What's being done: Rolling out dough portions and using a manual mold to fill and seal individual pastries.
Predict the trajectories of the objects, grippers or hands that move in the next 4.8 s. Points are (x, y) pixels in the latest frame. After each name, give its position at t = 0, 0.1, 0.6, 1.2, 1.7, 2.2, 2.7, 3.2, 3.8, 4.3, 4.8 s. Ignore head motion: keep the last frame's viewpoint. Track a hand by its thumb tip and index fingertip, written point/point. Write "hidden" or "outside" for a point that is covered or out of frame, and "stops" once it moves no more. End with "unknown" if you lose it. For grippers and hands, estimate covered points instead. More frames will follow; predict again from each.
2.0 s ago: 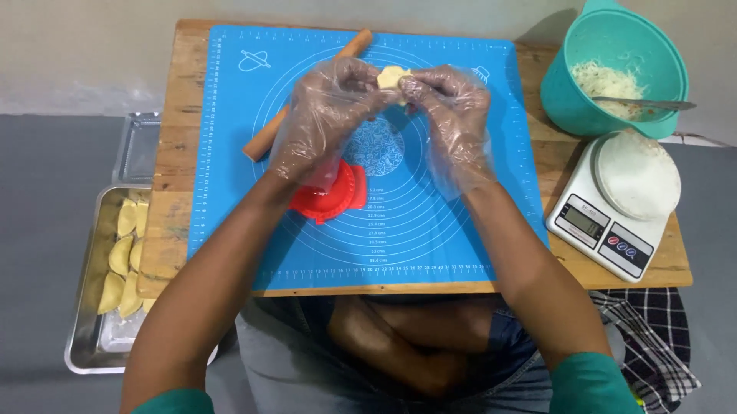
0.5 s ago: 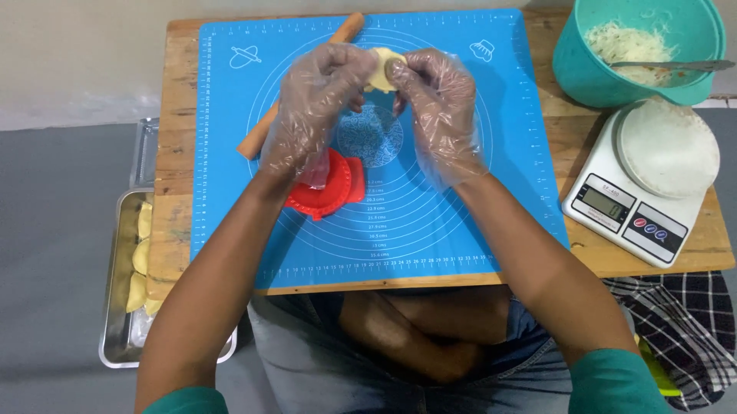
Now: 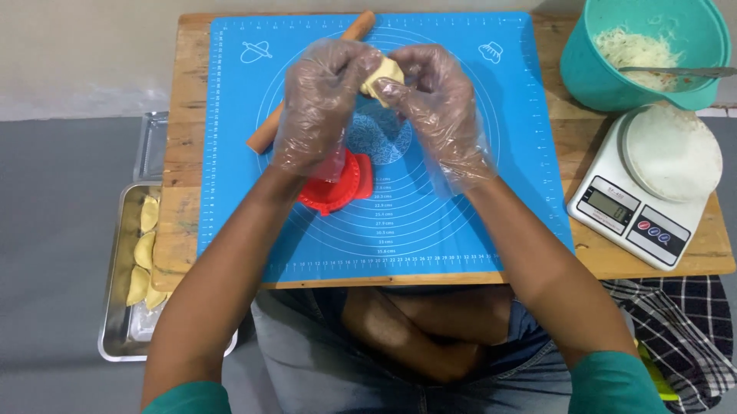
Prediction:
pale yellow dough piece: (382, 79) (385, 82) (389, 79) (405, 68) (389, 84) (395, 79) (385, 92) (389, 83) (370, 97) (389, 64) (382, 79)
left hand: (374, 62)/(378, 60) (377, 60)/(380, 64) (380, 74)/(392, 69) (393, 82)/(393, 68) (378, 64)/(380, 71) (392, 83)/(395, 78) (380, 66)/(375, 87) (386, 86)/(386, 59) (372, 63)/(373, 56) (376, 65)/(390, 67) (377, 63)/(367, 89)
right hand: (386, 83)/(390, 73) (389, 86)/(399, 79) (408, 70)/(401, 89) (418, 66)/(422, 69) (388, 86)/(397, 77) (413, 63)/(409, 87) (383, 95)/(390, 84) (407, 68)/(408, 91) (373, 109)/(380, 109) (399, 78)/(396, 94) (396, 82)/(398, 87)

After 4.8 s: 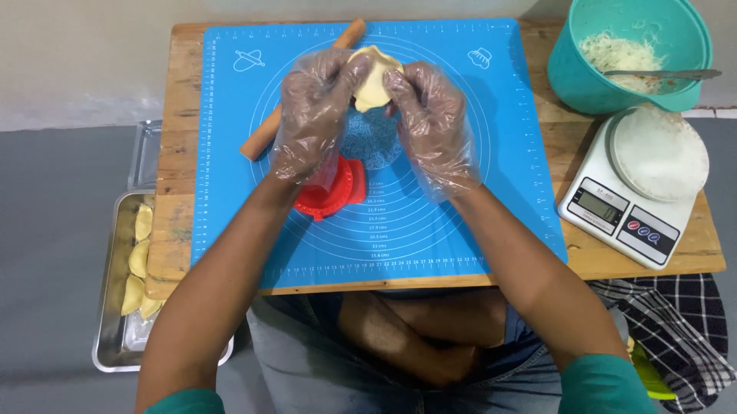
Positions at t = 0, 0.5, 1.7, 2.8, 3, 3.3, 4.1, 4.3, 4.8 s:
pale yellow dough piece: (373, 78) (374, 96) (381, 81) (377, 68) (379, 76) (369, 75) (364, 95) (373, 86) (365, 86)
left hand: (367, 63)/(358, 89) (363, 60)/(359, 77) (376, 79)/(378, 80) (367, 68)/(367, 79) (364, 63)/(351, 90) (347, 48)/(361, 37) (359, 59)/(360, 71) (379, 75)/(375, 66) (366, 68)/(363, 73)
right hand: (387, 81)/(389, 86) (385, 83)/(387, 94) (398, 72)/(395, 75) (381, 81)/(385, 67) (390, 75)/(393, 74) (393, 72)/(385, 77) (376, 95)/(380, 79) (390, 78)/(388, 71) (384, 81)/(386, 83)

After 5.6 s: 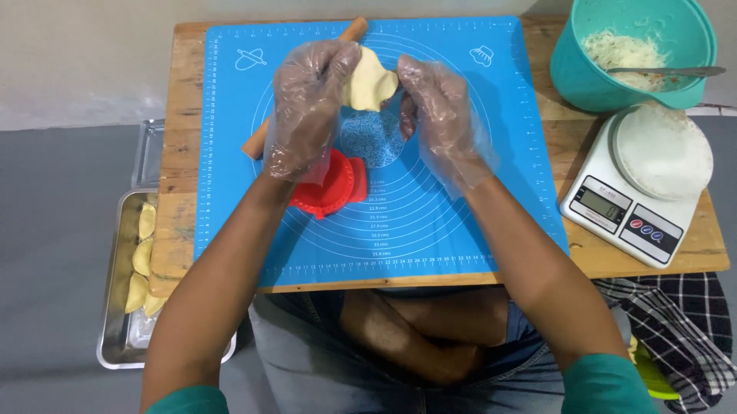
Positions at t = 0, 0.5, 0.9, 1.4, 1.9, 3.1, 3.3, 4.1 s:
pale yellow dough piece: (367, 80) (382, 82) (369, 81) (393, 81) (374, 92) (381, 73) (376, 69) (383, 63)
left hand: (356, 58)/(358, 74) (371, 74)/(371, 48) (360, 59)/(362, 80) (381, 74)/(369, 79) (365, 62)/(365, 77) (373, 75)/(375, 79) (371, 64)/(358, 94) (360, 55)/(372, 69)
right hand: (404, 67)/(388, 75) (396, 77)/(401, 75) (400, 68)/(390, 74) (409, 71)/(407, 72) (387, 80)/(387, 71) (393, 82)/(390, 81) (390, 79)/(389, 95) (404, 65)/(394, 63)

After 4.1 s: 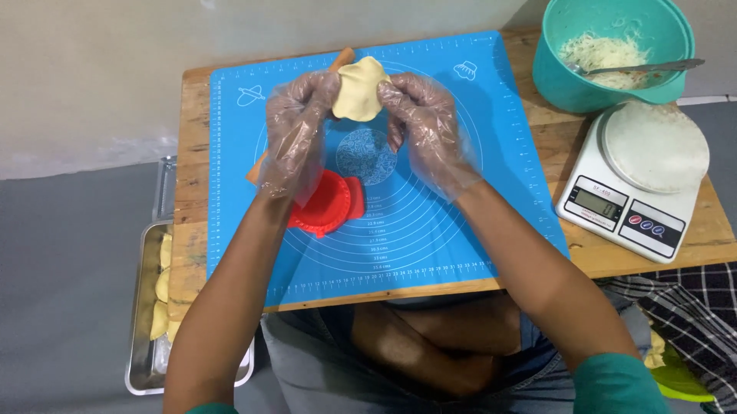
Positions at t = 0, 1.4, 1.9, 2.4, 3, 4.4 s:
pale yellow dough piece: (360, 90) (358, 99) (354, 99) (357, 100) (354, 104) (360, 94)
left hand: (335, 85)/(349, 96) (346, 87)/(330, 83) (344, 95)/(347, 82) (369, 119)/(362, 92) (347, 103)/(354, 100) (352, 105)/(347, 102)
right hand: (381, 89)/(373, 87) (365, 110)/(371, 106) (365, 113)/(366, 109) (365, 116)/(367, 109) (362, 105)/(360, 98) (367, 101)/(367, 90)

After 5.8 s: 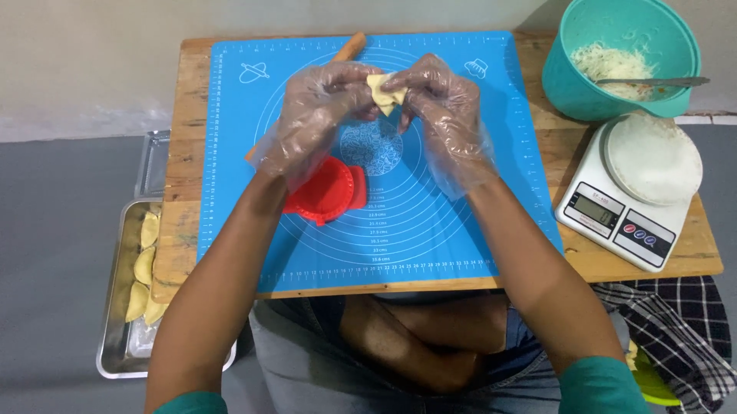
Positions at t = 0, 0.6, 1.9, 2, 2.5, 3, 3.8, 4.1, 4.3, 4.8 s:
pale yellow dough piece: (386, 92) (381, 84) (377, 68) (379, 71) (383, 74) (373, 81) (375, 89) (369, 93) (368, 102) (379, 90)
left hand: (375, 94)/(382, 76) (367, 87)/(370, 71) (376, 93)/(372, 71) (377, 92)/(372, 74) (367, 76)/(373, 68) (354, 75)/(365, 87) (366, 88)/(375, 90) (361, 81)/(367, 88) (362, 80)/(366, 66) (371, 85)/(371, 90)
right hand: (397, 88)/(390, 84) (380, 101)/(391, 66) (392, 90)/(394, 73) (389, 92)/(394, 75) (399, 78)/(398, 70) (377, 105)/(387, 66) (393, 86)/(386, 78) (382, 96)/(380, 98) (380, 99)/(382, 99) (385, 93)/(390, 90)

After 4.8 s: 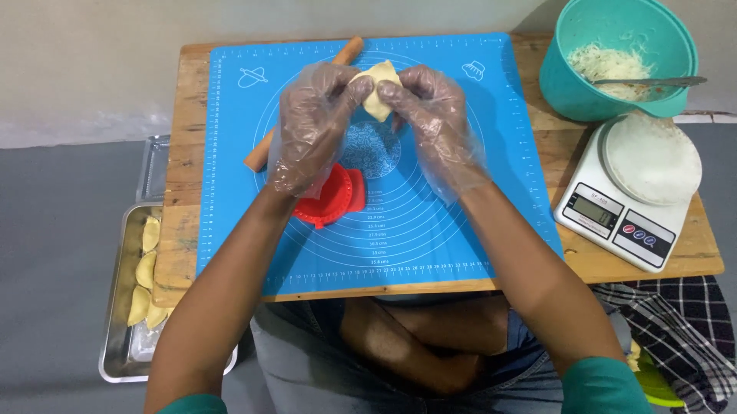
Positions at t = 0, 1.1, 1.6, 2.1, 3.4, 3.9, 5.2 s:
pale yellow dough piece: (377, 90) (359, 95) (368, 96) (374, 86) (372, 87) (384, 79) (373, 91)
left hand: (368, 85)/(368, 90) (350, 67)/(346, 91) (357, 82)/(357, 55) (366, 83)/(377, 60) (365, 87)/(369, 71) (373, 91)/(378, 69) (363, 83)/(367, 72)
right hand: (383, 92)/(388, 89) (366, 112)/(381, 68) (362, 107)/(368, 79) (370, 100)/(376, 72) (366, 107)/(375, 74) (377, 98)/(385, 71) (369, 106)/(377, 75)

